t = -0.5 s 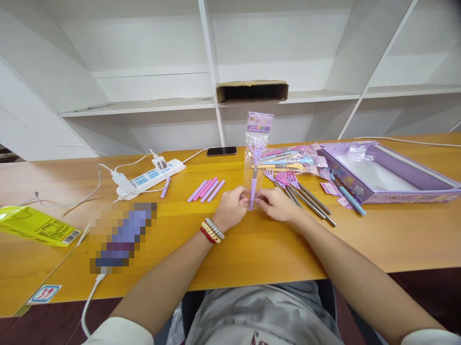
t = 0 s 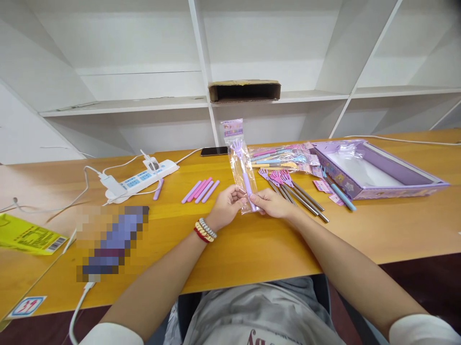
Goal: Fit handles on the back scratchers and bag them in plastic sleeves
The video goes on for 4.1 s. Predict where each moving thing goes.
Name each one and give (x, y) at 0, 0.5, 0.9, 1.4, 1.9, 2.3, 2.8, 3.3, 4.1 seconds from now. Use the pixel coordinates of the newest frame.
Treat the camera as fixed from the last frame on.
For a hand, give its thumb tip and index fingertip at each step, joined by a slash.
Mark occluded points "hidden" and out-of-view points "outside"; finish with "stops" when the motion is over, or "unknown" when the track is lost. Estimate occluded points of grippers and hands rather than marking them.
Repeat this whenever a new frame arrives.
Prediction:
bagged purple back scratcher: (241, 168) (242, 165) (242, 168) (242, 179) (245, 196) (246, 199) (243, 200) (244, 198) (246, 196)
left hand: (247, 200)/(245, 196) (248, 200)/(244, 198) (239, 201)/(241, 200) (247, 203)/(244, 203) (249, 212)/(240, 219) (240, 205)/(238, 212) (238, 202)/(236, 212) (263, 225)/(256, 219) (256, 216)/(248, 219)
right hand: (250, 197)/(257, 211) (249, 200)/(259, 210) (246, 198)/(253, 209) (248, 203)/(257, 212) (256, 206)/(254, 210) (249, 201)/(255, 206) (250, 207)/(258, 214) (258, 210)/(257, 213) (255, 214)/(257, 211)

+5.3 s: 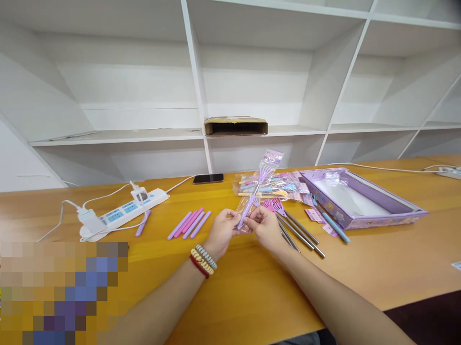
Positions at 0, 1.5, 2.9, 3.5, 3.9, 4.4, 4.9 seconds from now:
bagged purple back scratcher: (254, 193) (263, 176) (260, 181) (260, 181) (260, 181) hidden hidden
purple handle grip: (201, 224) (201, 224) (201, 224) (201, 224) (210, 225) (221, 224) (224, 227)
telescopic metal scratcher with purple claw: (269, 219) (269, 219) (269, 219) (269, 219) (269, 219) (257, 221) (255, 213)
left hand: (243, 215)/(238, 217) (254, 175)/(251, 177) (191, 212)/(190, 209) (207, 225)/(203, 224) (209, 227)/(205, 229) (215, 225)/(218, 223) (218, 228)/(221, 225)
right hand: (243, 219)/(252, 220) (271, 175)/(277, 177) (342, 197)/(343, 194) (339, 194)/(340, 191) (268, 221)/(270, 217) (253, 214)/(253, 219) (259, 207)/(262, 205)

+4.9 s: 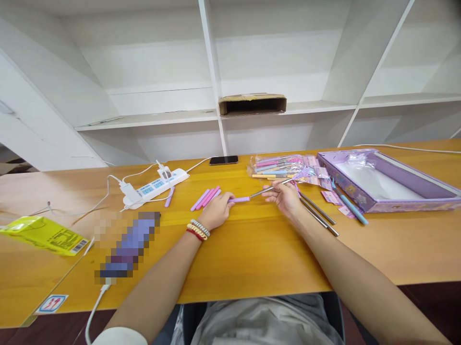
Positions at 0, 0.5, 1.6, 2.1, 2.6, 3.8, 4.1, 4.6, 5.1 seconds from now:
purple handle grip: (239, 200) (237, 199) (231, 204) (232, 206) (233, 207) (228, 203) (226, 202) (218, 193) (223, 205)
telescopic metal scratcher with purple claw: (268, 190) (267, 192) (258, 199) (258, 199) (259, 200) (259, 192) (257, 194) (253, 198) (256, 202)
left hand: (233, 203)/(235, 201) (234, 203)/(237, 200) (238, 206)/(238, 203) (239, 207)/(238, 205) (239, 209)/(238, 207) (235, 205)/(238, 199) (229, 203)/(234, 198) (224, 197)/(216, 192) (221, 209)/(220, 201)
right hand: (273, 185)/(275, 184) (279, 179)/(270, 189) (266, 197)/(261, 198) (267, 197)/(263, 201) (268, 197)/(260, 204) (282, 176)/(274, 182) (279, 185)/(280, 185) (275, 203)/(271, 199) (275, 205)/(276, 205)

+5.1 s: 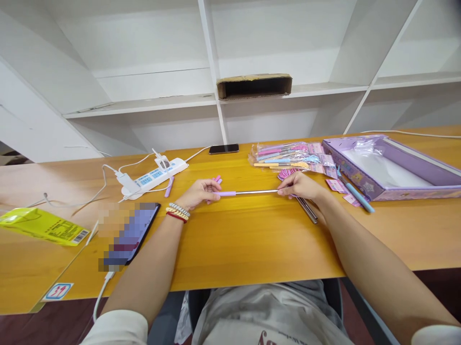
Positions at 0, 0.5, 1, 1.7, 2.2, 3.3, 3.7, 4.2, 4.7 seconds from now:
purple handle grip: (224, 195) (223, 194) (229, 196) (235, 198) (232, 198) (233, 200) (237, 201) (238, 202) (235, 196)
telescopic metal scratcher with purple claw: (258, 192) (255, 192) (256, 195) (258, 197) (259, 196) (254, 199) (256, 200) (258, 201) (259, 193)
left hand: (221, 199)/(220, 191) (222, 196)/(223, 192) (229, 198)/(228, 195) (236, 198)/(234, 197) (231, 200)/(232, 198) (233, 201)/(235, 202) (236, 203)/(238, 203) (241, 206)/(242, 204) (236, 199)/(235, 199)
right hand: (278, 194)/(279, 194) (273, 193)/(275, 193) (270, 197)/(272, 197) (264, 198)/(267, 198) (267, 184)/(264, 195) (259, 201)/(264, 204) (259, 202)/(265, 204) (260, 204)/(266, 205) (269, 196)/(267, 192)

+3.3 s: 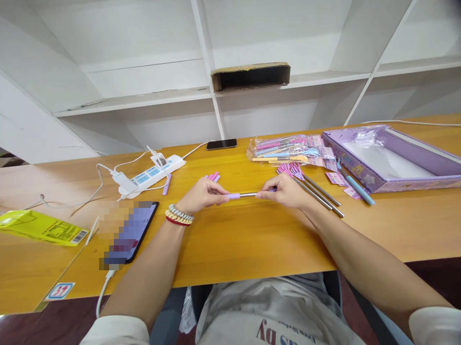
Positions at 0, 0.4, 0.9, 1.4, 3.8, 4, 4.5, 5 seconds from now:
purple handle grip: (230, 196) (235, 197) (236, 198) (233, 192) (217, 182) (235, 185) (228, 180) hidden
telescopic metal scratcher with purple claw: (252, 195) (254, 196) (256, 197) (257, 189) (261, 168) (254, 177) (250, 172) (263, 161)
left hand: (231, 197)/(233, 198) (234, 199)/(236, 199) (239, 203)/(239, 200) (234, 195)/(233, 195) (215, 183)/(215, 182) (236, 188)/(232, 189) (229, 181)/(225, 184) (173, 170)/(174, 183)
right hand: (257, 197)/(263, 199) (257, 197)/(263, 200) (258, 199)/(264, 200) (268, 191)/(265, 187) unknown

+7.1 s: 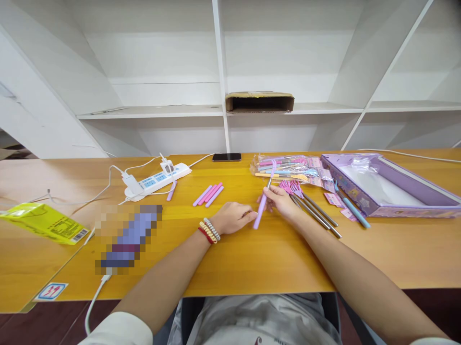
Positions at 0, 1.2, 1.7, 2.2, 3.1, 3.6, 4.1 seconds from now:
purple handle grip: (260, 212) (276, 221) (276, 221) (276, 221) (278, 227) (276, 210) (273, 197)
telescopic metal scratcher with purple claw: (269, 183) (264, 199) (264, 199) (264, 199) (263, 200) (260, 185) (269, 179)
clear plastic sleeve: hidden hidden hidden hidden (238, 202) (243, 197) (248, 193)
left hand: (256, 214)/(249, 219) (251, 214)/(248, 213) (251, 213)/(247, 212) (252, 215)/(248, 212) (241, 190)/(241, 197) (248, 198)/(245, 195) (252, 203)/(238, 184)
right hand: (264, 190)/(264, 198) (353, 169)/(354, 173) (372, 195)/(384, 194) (386, 181)/(396, 181) (262, 207)/(272, 210) (265, 200)/(268, 209) (259, 205)/(269, 204)

